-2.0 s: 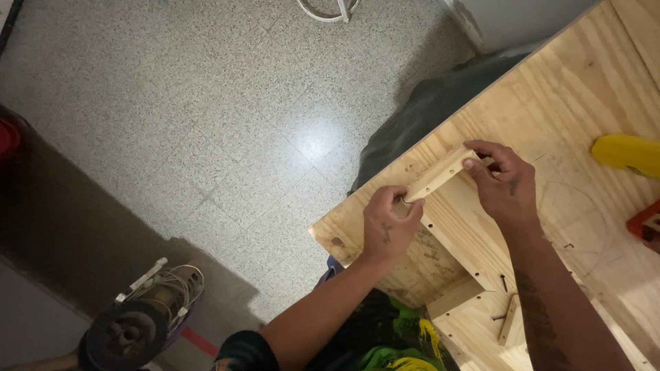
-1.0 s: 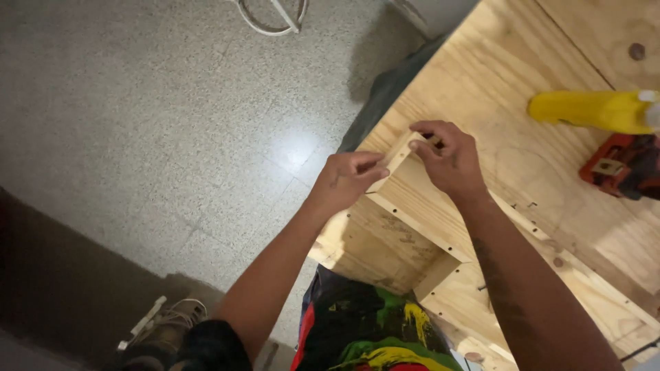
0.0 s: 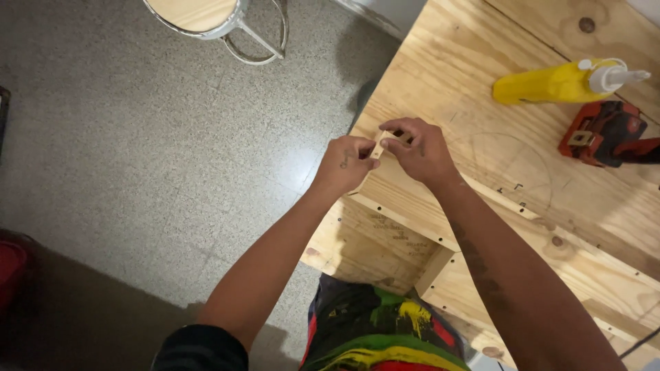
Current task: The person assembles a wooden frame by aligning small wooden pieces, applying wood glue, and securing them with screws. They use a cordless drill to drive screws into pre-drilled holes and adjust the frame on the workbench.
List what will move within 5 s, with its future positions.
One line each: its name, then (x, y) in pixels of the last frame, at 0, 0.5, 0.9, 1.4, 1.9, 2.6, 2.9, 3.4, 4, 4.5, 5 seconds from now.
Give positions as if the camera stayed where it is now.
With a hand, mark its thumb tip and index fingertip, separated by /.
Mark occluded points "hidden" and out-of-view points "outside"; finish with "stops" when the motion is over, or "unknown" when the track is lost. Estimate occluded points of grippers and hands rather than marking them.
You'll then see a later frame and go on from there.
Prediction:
short mitered wooden piece: (374, 156) (378, 151) (378, 150) (376, 143) (378, 145) (377, 142) (377, 143) (379, 138) (379, 138) (381, 140) (377, 147)
left hand: (377, 163)/(375, 147) (379, 160)/(376, 146) (377, 159)/(375, 152) (374, 153)/(375, 149) (376, 158)/(375, 144) (375, 160)/(372, 138) (374, 160)/(373, 144) (375, 158)/(374, 138) (376, 158)/(374, 139) (376, 155)/(377, 133) (381, 159)/(376, 143)
right hand: (381, 141)/(383, 125) (382, 143)/(383, 124) (381, 145)/(383, 125) (379, 145)/(382, 126) (386, 143)/(387, 127) (382, 144)/(392, 138) (383, 144)/(390, 139) (384, 138)/(391, 131) stops

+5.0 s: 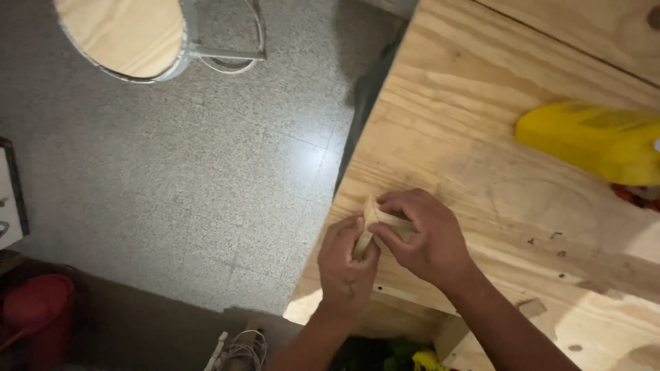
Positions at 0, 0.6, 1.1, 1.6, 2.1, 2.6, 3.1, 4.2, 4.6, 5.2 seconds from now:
short mitered wooden piece: (365, 229) (366, 231) (366, 227) (367, 228) (367, 227) (363, 221) (358, 221) (374, 218) (369, 220) (369, 216)
left hand: (373, 238)/(365, 220) (369, 235)/(365, 223) (368, 235)/(364, 220) (369, 232)/(366, 224) (371, 240)/(364, 220) (365, 238)/(361, 223) (357, 238)/(355, 228) (378, 233)/(363, 218) (367, 245)/(363, 230) (375, 245)/(365, 222)
right hand: (372, 228)/(383, 210) (372, 228)/(383, 211) (371, 227)/(381, 211) (372, 222)/(383, 212) (371, 226)/(379, 207) (371, 228)/(378, 206) (365, 227)/(374, 208) (373, 224)/(381, 205) (366, 227)/(378, 212) (362, 229)/(370, 206)

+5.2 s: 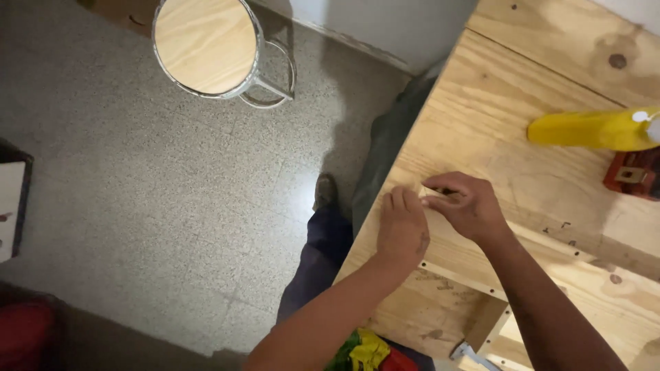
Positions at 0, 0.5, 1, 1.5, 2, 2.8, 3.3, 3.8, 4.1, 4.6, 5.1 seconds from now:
short mitered wooden piece: (421, 195) (418, 192) (419, 192) (420, 192) (418, 196) (419, 198) (419, 197) (373, 199) (388, 241) (390, 238) (390, 250)
yellow glue bottle: (595, 130) (595, 130) (595, 130) (595, 130) (595, 130) (592, 142) (617, 217) (470, 291) (461, 275) (452, 263) (455, 272)
left hand: (421, 225)/(414, 204) (417, 219)/(413, 204) (413, 213)/(416, 203) (413, 211)/(414, 196) (412, 213)/(417, 200) (412, 214)/(417, 201) (413, 212)/(419, 198) (386, 205)/(374, 204) (399, 248)/(398, 236) (403, 244)/(399, 232) (400, 256)/(397, 245)
right hand: (418, 201)/(424, 183) (421, 198)/(423, 183) (426, 201)/(428, 184) (429, 198)/(441, 181) (568, 161)/(641, 127) (572, 165)/(606, 115) (574, 257)/(573, 219) (464, 304)/(455, 258) (452, 276)/(448, 250) (442, 261)/(441, 244) (443, 269)/(443, 254)

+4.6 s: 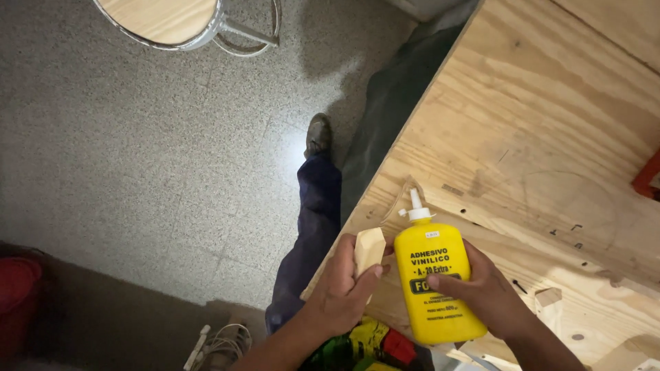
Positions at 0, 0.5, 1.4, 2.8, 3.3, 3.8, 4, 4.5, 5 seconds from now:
short mitered wooden piece: (368, 254) (368, 265) (386, 287) (399, 296) (394, 293) (397, 225) (399, 219) (396, 213) (353, 225)
yellow glue bottle: (438, 279) (441, 289) (473, 284) (467, 281) (479, 281) (591, 189) (576, 160) (554, 168) (565, 160)
left hand: (382, 266)/(381, 243) (379, 277)/(377, 257) (398, 299)/(398, 283) (409, 308)/(411, 281) (404, 306)/(406, 280) (397, 238)/(395, 218) (401, 231)/(395, 218) (400, 223)/(394, 221) (362, 233)/(351, 224)
right hand: (427, 280)/(429, 253) (428, 288)/(429, 264) (455, 291)/(444, 263) (465, 313)/(452, 262) (470, 319)/(480, 255) (561, 198)/outside (547, 167)/outside (541, 176)/(635, 175) (405, 238)/(411, 197)

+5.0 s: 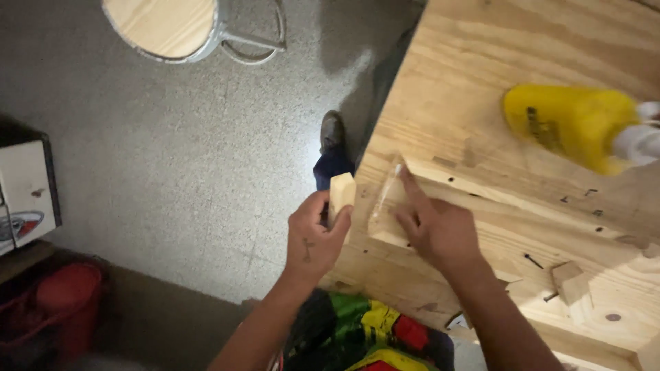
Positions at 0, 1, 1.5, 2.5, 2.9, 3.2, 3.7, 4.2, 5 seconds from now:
short mitered wooden piece: (341, 201) (316, 212) (315, 211) (299, 213) (312, 205) (382, 197) (386, 197) (395, 190) (395, 188)
left hand: (350, 208)/(341, 201) (321, 219)/(315, 212) (317, 218)/(315, 209) (300, 224)/(305, 219) (303, 214)/(323, 198) (377, 221)/(372, 188) (385, 208)/(387, 175) (392, 199)/(392, 171) (392, 202)/(395, 175)
right hand: (398, 213)/(403, 173) (396, 209)/(396, 188) (400, 216)/(400, 193) (431, 166)/(416, 168) (415, 231)/(420, 208) (391, 228)/(396, 207) (390, 207)/(393, 190) (398, 202)/(399, 189) (398, 201)/(398, 188)

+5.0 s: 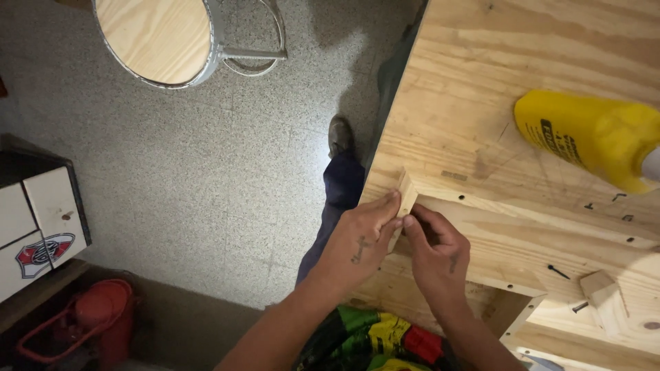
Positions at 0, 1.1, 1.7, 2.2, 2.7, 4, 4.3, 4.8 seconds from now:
short mitered wooden piece: (404, 205) (405, 206) (406, 201) (400, 216) (397, 221) stops
left hand: (402, 220)/(403, 191) (405, 208)/(412, 197) (414, 192)/(408, 173) (415, 190)/(416, 175) (416, 191)/(412, 170) (395, 253)/(402, 253) (391, 250)/(403, 244) (395, 254)/(403, 239)
right hand: (408, 218)/(407, 204) (408, 218)/(406, 205) (408, 218)/(409, 208) (412, 217)/(408, 202) (390, 227)/(410, 205) (388, 231)/(404, 209) (392, 231)/(407, 209) (393, 232)/(408, 209)

